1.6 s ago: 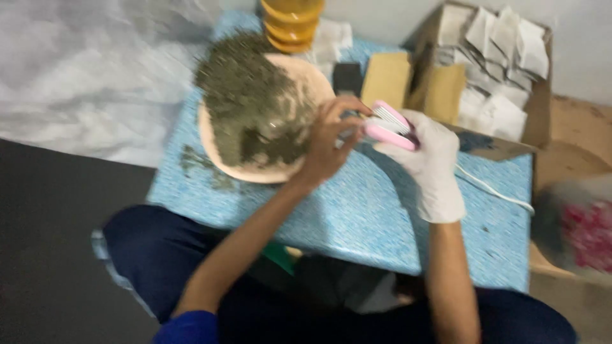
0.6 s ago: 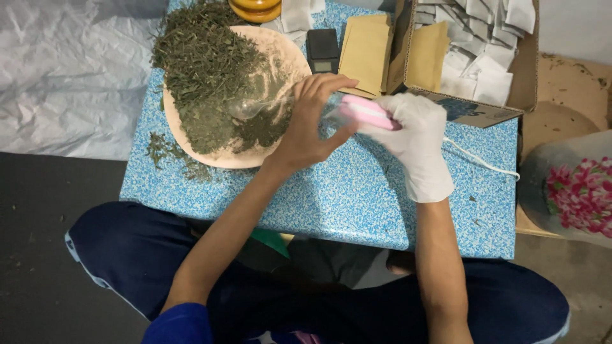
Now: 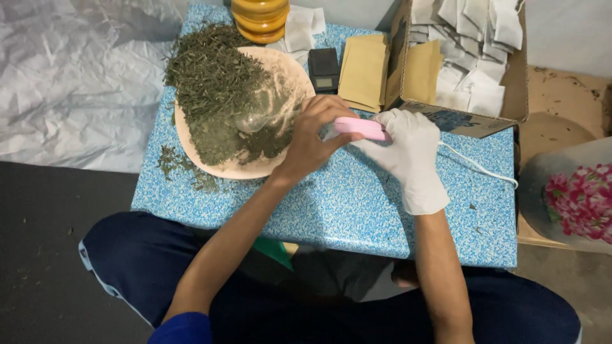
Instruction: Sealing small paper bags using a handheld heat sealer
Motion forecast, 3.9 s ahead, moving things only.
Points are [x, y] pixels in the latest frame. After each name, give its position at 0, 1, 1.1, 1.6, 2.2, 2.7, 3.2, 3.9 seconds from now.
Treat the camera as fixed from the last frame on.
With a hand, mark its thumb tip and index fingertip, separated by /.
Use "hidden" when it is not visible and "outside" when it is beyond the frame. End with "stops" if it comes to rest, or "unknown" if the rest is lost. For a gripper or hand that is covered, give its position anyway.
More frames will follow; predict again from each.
small white paper tea bag: [331, 135] [356, 146] [358, 147] [338, 136] [329, 128] [337, 131] [351, 131] [350, 127]
left hand: [362, 137]/[357, 119] [368, 140]/[360, 125] [367, 142]/[358, 126] [366, 140]/[359, 126] [359, 134]/[352, 119] [367, 140]/[352, 99] [352, 122]/[349, 123] [351, 119]/[347, 122]
right hand: [358, 138]/[378, 127] [382, 122]/[392, 130] [380, 129]/[393, 133] [368, 132]/[385, 128] [357, 138]/[364, 127] [354, 131]/[368, 128] [365, 132]/[356, 108] [365, 133]/[356, 112]

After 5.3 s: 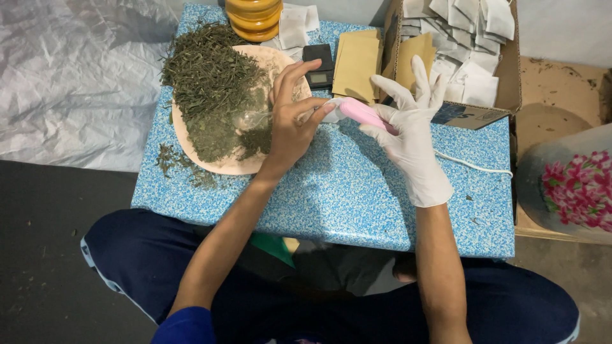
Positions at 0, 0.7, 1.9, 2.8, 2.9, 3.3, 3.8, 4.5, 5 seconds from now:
pink handheld heat sealer: [366, 115] [372, 115] [389, 100] [369, 115] [369, 116] [368, 117] [367, 119] [358, 128] [360, 127]
small white paper tea bag: [333, 112] [332, 106] [334, 106] [346, 130] [346, 132] [344, 132] [344, 132] [327, 134] [326, 131]
left hand: [334, 105]/[335, 106] [325, 100]/[325, 106] [327, 100]/[329, 103] [347, 118]/[345, 116] [347, 119]/[345, 118] [345, 118]/[344, 117] [343, 119]/[344, 117] [357, 141]/[356, 118] [356, 135]/[356, 120]
right hand: [356, 126]/[355, 111] [363, 127]/[368, 118] [376, 119]/[402, 79] [350, 134]/[372, 105] [349, 136]/[372, 108] [350, 132]/[373, 113] [351, 133]/[372, 117] [349, 139]/[363, 130] [349, 139]/[359, 113]

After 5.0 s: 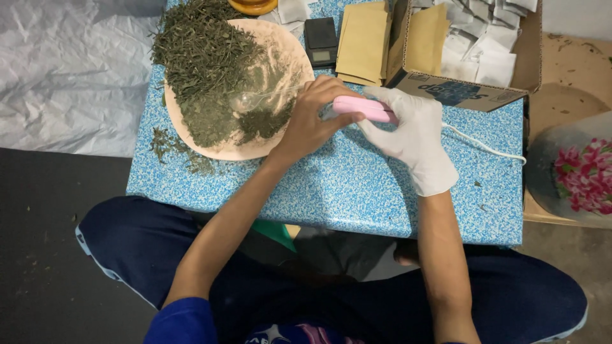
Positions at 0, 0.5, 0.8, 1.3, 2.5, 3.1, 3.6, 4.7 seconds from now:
pink handheld heat sealer: [366, 109] [371, 113] [373, 115] [376, 115] [385, 108] [387, 107] [391, 106] [433, 94]
small white paper tea bag: [329, 114] [340, 120] [340, 123] [348, 125] [369, 121] [368, 119] [364, 116] [348, 89]
left hand: [362, 118]/[361, 102] [372, 125]/[370, 106] [373, 126]/[370, 109] [376, 132]/[367, 109] [371, 116]/[365, 120] [370, 114]/[359, 124] [367, 113]/[356, 123] [344, 95]/[342, 97]
right hand: [354, 122]/[365, 94] [395, 94]/[406, 104] [395, 99]/[401, 106] [404, 99]/[399, 109] [418, 102]/[417, 110] [422, 104]/[411, 110] [428, 98]/[421, 121] [470, 92]/[462, 102]

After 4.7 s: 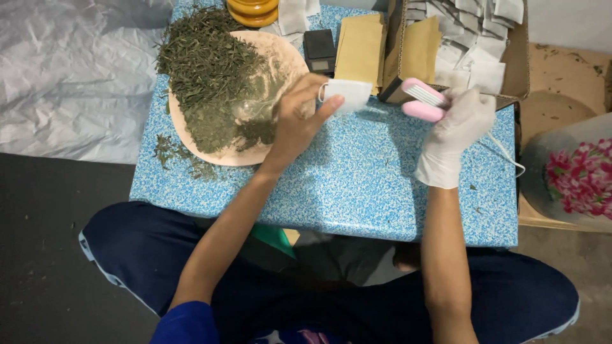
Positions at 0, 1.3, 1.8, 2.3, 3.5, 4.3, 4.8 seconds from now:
pink handheld heat sealer: [427, 101] [395, 111] [383, 108] [375, 111] stops
small white paper tea bag: [346, 97] [362, 110] [367, 112] [363, 113] [341, 122] stops
left hand: [342, 102]/[340, 104] [355, 111]/[350, 114] [358, 115]/[356, 113] [355, 116]/[357, 110] [359, 131]/[362, 101] [364, 125]/[365, 102] [364, 120]/[363, 100]
right hand: [462, 99]/[455, 108] [368, 148]/[403, 82] [352, 139]/[390, 80] [350, 133]/[381, 103] [351, 126]/[382, 111] [399, 108]/[396, 108] [387, 105]/[393, 109]

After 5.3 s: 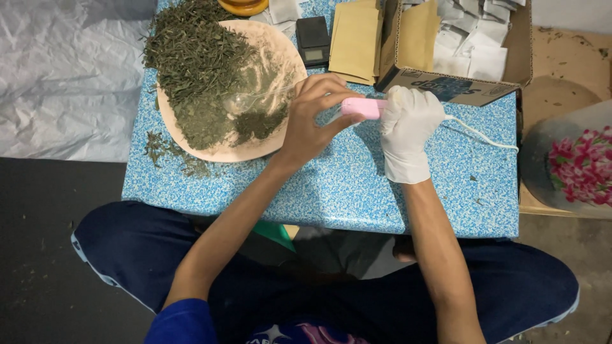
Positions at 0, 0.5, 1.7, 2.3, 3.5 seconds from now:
pink handheld heat sealer: [369, 109] [369, 109] [374, 107] [376, 107] [420, 90]
small white paper tea bag: [350, 121] [346, 121] [355, 121] [355, 121] [335, 92]
left hand: [362, 118]/[361, 96] [364, 119]/[362, 98] [365, 116]/[362, 116] [362, 116]/[361, 119] [334, 96]/[334, 89]
right hand: [393, 102]/[393, 107] [392, 100]/[390, 105] [402, 96]/[393, 105] [408, 95]/[398, 102] [448, 70]/[433, 89]

